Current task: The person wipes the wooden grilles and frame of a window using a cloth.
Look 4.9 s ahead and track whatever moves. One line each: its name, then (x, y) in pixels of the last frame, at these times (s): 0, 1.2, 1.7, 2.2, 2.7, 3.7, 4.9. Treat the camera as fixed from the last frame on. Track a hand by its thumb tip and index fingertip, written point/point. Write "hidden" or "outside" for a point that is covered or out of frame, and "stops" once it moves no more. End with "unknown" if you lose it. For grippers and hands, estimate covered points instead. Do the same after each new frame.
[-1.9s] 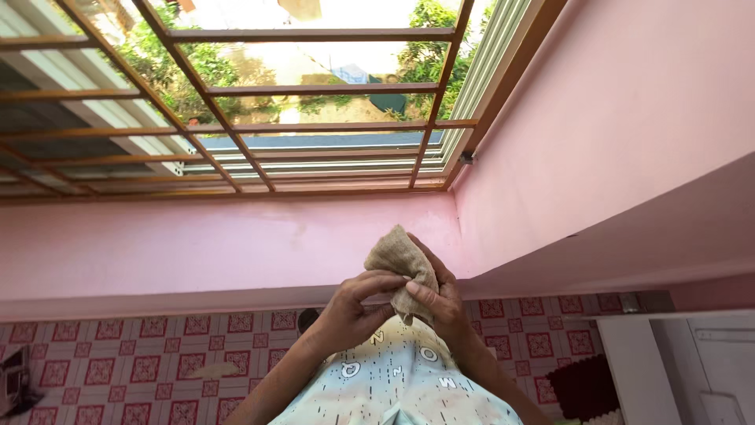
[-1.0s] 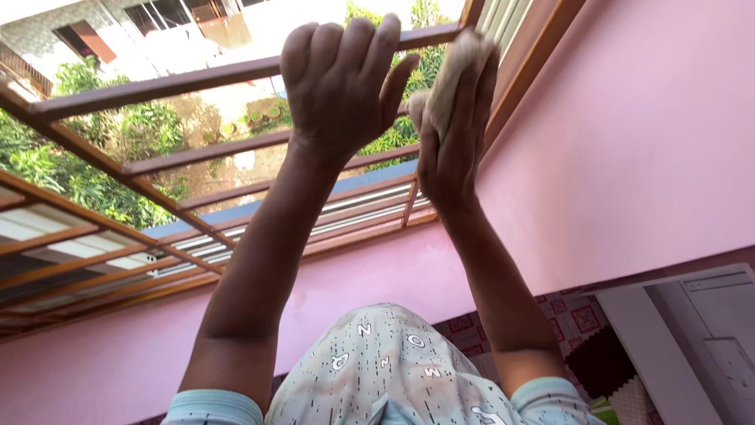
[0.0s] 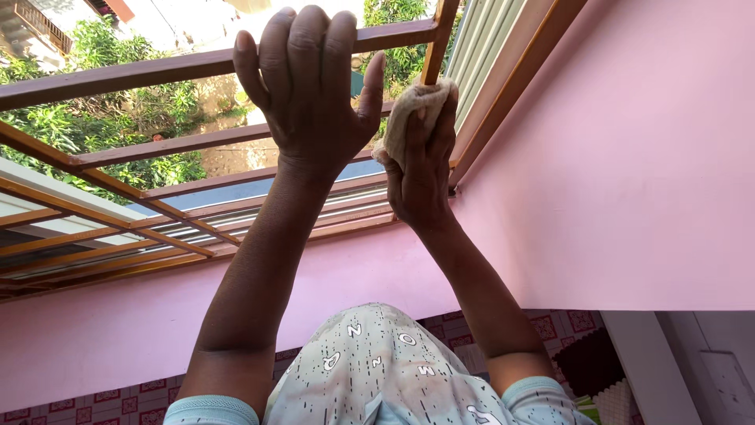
beige cloth: (413, 118) (525, 58) (510, 66) (420, 61) (414, 51) hidden hidden
left hand: (366, 60)/(342, 14) (376, 71)/(344, 9) (368, 85)/(354, 14) (331, 70)/(355, 22) (292, 92)/(292, 42) (279, 93)/(249, 48) (312, 87)/(282, 38)
right hand: (373, 140)/(412, 98) (478, 101)/(524, 59) (466, 95)/(517, 71) (392, 100)/(412, 55) (394, 72)/(400, 15) (334, 32)/outside (284, 27)/outside

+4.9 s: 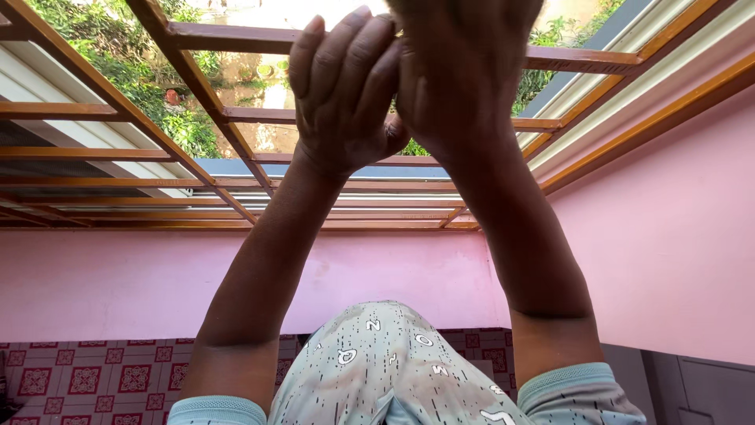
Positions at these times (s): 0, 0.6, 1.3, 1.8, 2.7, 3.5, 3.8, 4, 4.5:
beige cloth: hidden outside outside (338, 8) (280, 20) (264, 32) (268, 17) (294, 50) (382, 33)
left hand: (413, 81)/(403, 27) (374, 129)/(347, 95) (265, 58)/outside (290, 59)/(289, 12) (256, 63)/(245, 21) (226, 69)/(198, 15) (214, 64)/(198, 15) (236, 86)/(203, 15) (269, 65)/(265, 11)
right hand: (418, 17)/outside (318, 27)/outside (254, 40)/outside (310, 52)/outside (262, 86)/(223, 29) (295, 105)/(226, 75) (300, 83)/(241, 44) (290, 114)/(239, 94) (328, 88)/(304, 40)

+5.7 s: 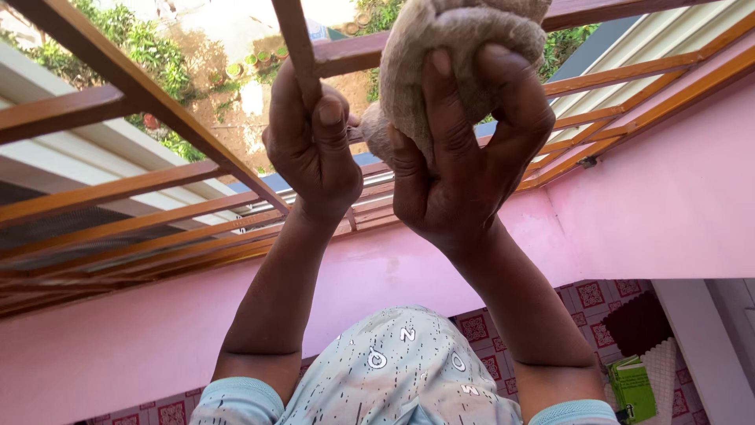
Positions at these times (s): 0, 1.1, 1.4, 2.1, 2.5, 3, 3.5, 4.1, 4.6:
beige cloth: (454, 65) (429, 56) (403, 59) (380, 67) (409, 77) (399, 143) (403, 127) (430, 130) (492, 126)
left hand: (327, 107)/(304, 53) (315, 112)/(299, 64) (310, 111)/(292, 62) (322, 114)/(303, 66) (321, 114)/(303, 66) (318, 123)/(338, 81) (319, 147)/(354, 86) (318, 149)/(350, 88) (321, 153)/(350, 106)
right hand: (393, 122)/(420, 60) (362, 131)/(368, 68) (361, 130)/(367, 63) (363, 138)/(369, 88) (379, 137)/(380, 89) (368, 177)/(388, 131) (398, 157)/(413, 97) (410, 146)/(414, 94) (501, 136)/(495, 94)

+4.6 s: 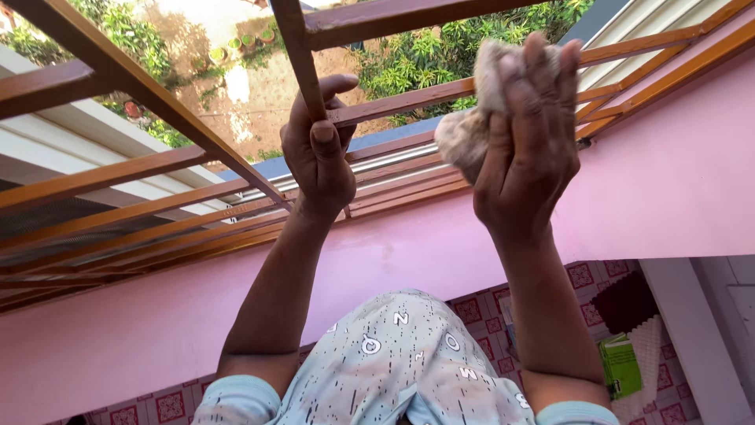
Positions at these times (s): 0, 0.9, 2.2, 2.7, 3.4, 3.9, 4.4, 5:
beige cloth: (495, 106) (441, 202) (435, 91) (485, 86) (463, 86) (446, 79) (431, 80) (485, 74)
left hand: (321, 128)/(350, 82) (422, 206)/(412, 152) (381, 96)/(298, 63) (375, 106)/(318, 63) (395, 118)/(342, 82) (312, 134)/(298, 107) (202, 138)/(205, 110) (251, 156)/(169, 143)
right hand: (503, 117)/(500, 73) (477, 231)/(514, 188) (418, 131)/(425, 76) (448, 125)/(470, 69) (447, 125)/(443, 76) (431, 106)/(423, 56) (435, 108)/(416, 68) (483, 99)/(490, 62)

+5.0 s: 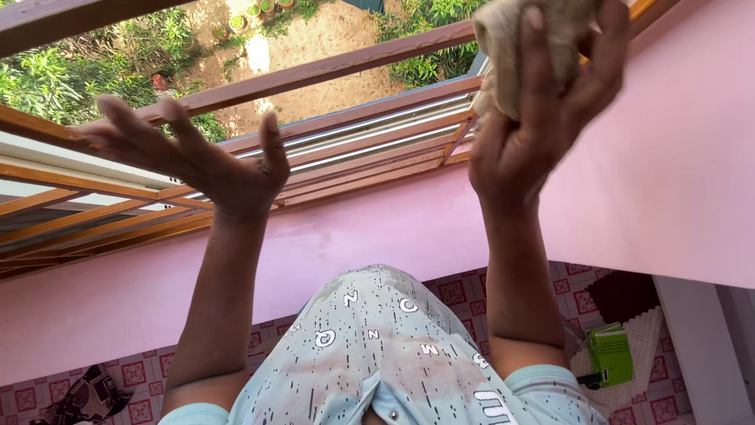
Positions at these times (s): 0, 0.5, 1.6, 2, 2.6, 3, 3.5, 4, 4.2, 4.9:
beige cloth: (531, 47) (495, 98) (395, 105) (363, 109) (400, 95) (360, 107) (383, 105) (377, 98) (314, 119) (258, 139)
left hand: (263, 130)/(176, 114) (322, 131)/(309, 107) (312, 133)/(305, 107) (309, 124)/(300, 103) (314, 129)/(303, 112) (311, 120)/(298, 114) (299, 136)/(292, 102) (238, 173)/(192, 159) (174, 176)/(151, 133) (203, 154)/(210, 123)
right hand: (524, 77)/(539, 33) (474, 126)/(492, 76) (396, 137)/(370, 105) (367, 132)/(340, 107) (399, 125)/(370, 97) (366, 131)/(337, 110) (379, 129)/(348, 104) (378, 130)/(342, 93) (322, 146)/(285, 127) (255, 151)/(224, 141)

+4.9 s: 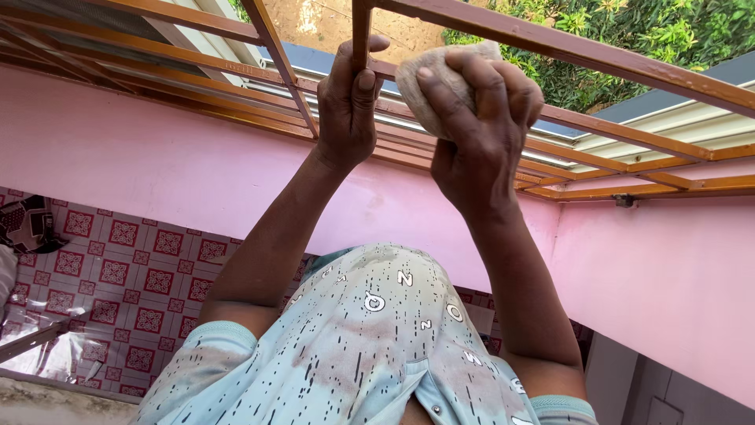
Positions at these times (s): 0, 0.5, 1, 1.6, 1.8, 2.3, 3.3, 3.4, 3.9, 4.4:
beige cloth: (446, 85) (428, 74) (439, 71) (456, 74) (454, 73) (434, 219) (436, 211) (440, 213) (444, 216) (467, 206)
left hand: (367, 70)/(382, 41) (376, 81)/(393, 25) (396, 78)/(421, 27) (403, 69)/(439, 32) (401, 72)/(441, 41) (408, 110)/(444, 42) (401, 187)/(421, 178) (404, 189)/(424, 178) (418, 201)/(432, 198) (437, 235)/(451, 188)
right hand: (430, 95)/(415, 70) (407, 95)/(393, 75) (419, 94)/(409, 74) (430, 90)/(437, 62) (432, 84)/(435, 50) (445, 220)/(444, 194) (485, 225)/(487, 198) (466, 226)/(476, 196) (492, 229)/(493, 207) (455, 230)/(474, 198)

